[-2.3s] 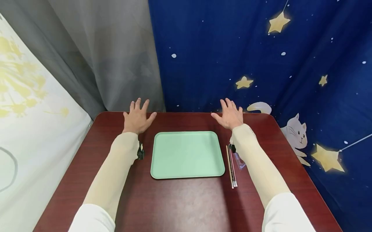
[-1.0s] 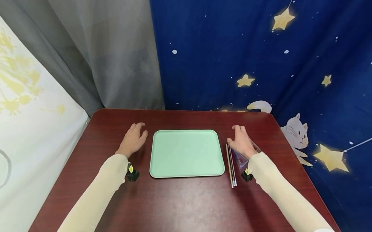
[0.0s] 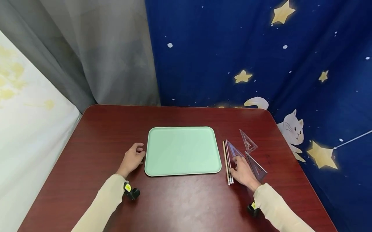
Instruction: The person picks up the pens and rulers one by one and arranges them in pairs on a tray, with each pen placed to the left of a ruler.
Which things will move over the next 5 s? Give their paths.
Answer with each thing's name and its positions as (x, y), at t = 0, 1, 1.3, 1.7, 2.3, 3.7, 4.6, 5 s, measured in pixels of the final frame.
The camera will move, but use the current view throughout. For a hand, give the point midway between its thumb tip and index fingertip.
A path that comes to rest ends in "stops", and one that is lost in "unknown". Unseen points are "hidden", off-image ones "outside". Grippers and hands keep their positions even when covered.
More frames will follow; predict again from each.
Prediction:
red pencil: (230, 162) (230, 162) (228, 161) (228, 161) (229, 162) (218, 153) (196, 152) (191, 153)
left hand: (140, 148) (142, 154) (142, 155) stops
right hand: (230, 165) (229, 174) (228, 174) (228, 174) (228, 176) (215, 163) (193, 162) (187, 163)

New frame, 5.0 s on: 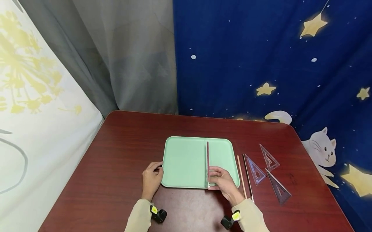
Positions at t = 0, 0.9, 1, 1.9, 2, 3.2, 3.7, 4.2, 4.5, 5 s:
red pencil: (208, 164) (191, 162) (189, 162) (173, 162) (173, 162) (169, 161) stops
right hand: (204, 174) (186, 172) (184, 172) (168, 172) (167, 172) (165, 174) (164, 173) (165, 173) (167, 171) (172, 169)

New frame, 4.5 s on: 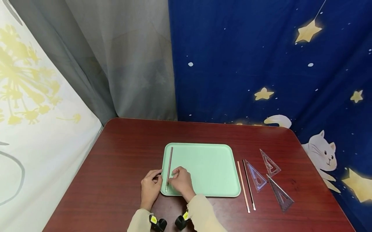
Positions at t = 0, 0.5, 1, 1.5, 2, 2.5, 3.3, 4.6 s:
right hand: (167, 178) (171, 176) (177, 173) (181, 170) (189, 173) (197, 174) (214, 178) (243, 185)

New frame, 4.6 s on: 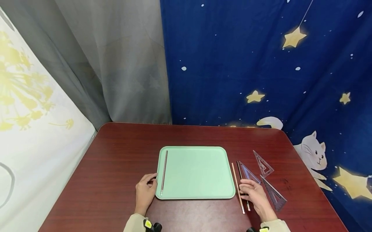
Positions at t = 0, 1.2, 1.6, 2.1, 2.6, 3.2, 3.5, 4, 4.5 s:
translucent green triangle ruler: (274, 195) (274, 195) (274, 195) (273, 193) (274, 194) (272, 194) (269, 195) (266, 197) (263, 193)
right hand: (238, 186) (258, 190) (264, 191) (272, 194) (274, 199) (270, 201) (268, 200) (266, 200) (265, 195)

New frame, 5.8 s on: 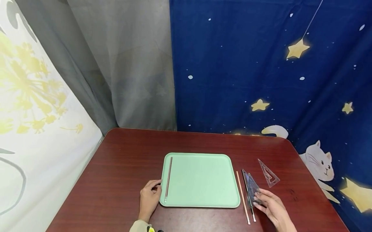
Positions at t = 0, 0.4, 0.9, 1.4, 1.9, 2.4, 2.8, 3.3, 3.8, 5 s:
translucent green triangle ruler: (253, 190) (246, 190) (237, 186) (231, 187) (224, 185) (217, 184) (210, 184) (202, 182) (194, 183) (183, 180)
right hand: (255, 193) (248, 191) (239, 187) (234, 186) (226, 185) (219, 184) (211, 184) (202, 182) (193, 183) (181, 179)

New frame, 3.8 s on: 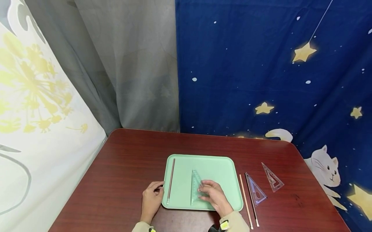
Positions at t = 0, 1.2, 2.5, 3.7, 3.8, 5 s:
translucent green triangle ruler: (196, 185) (185, 182) (181, 183) stops
right hand: (196, 186) (184, 182) (180, 183) (185, 183) (186, 183) (194, 184)

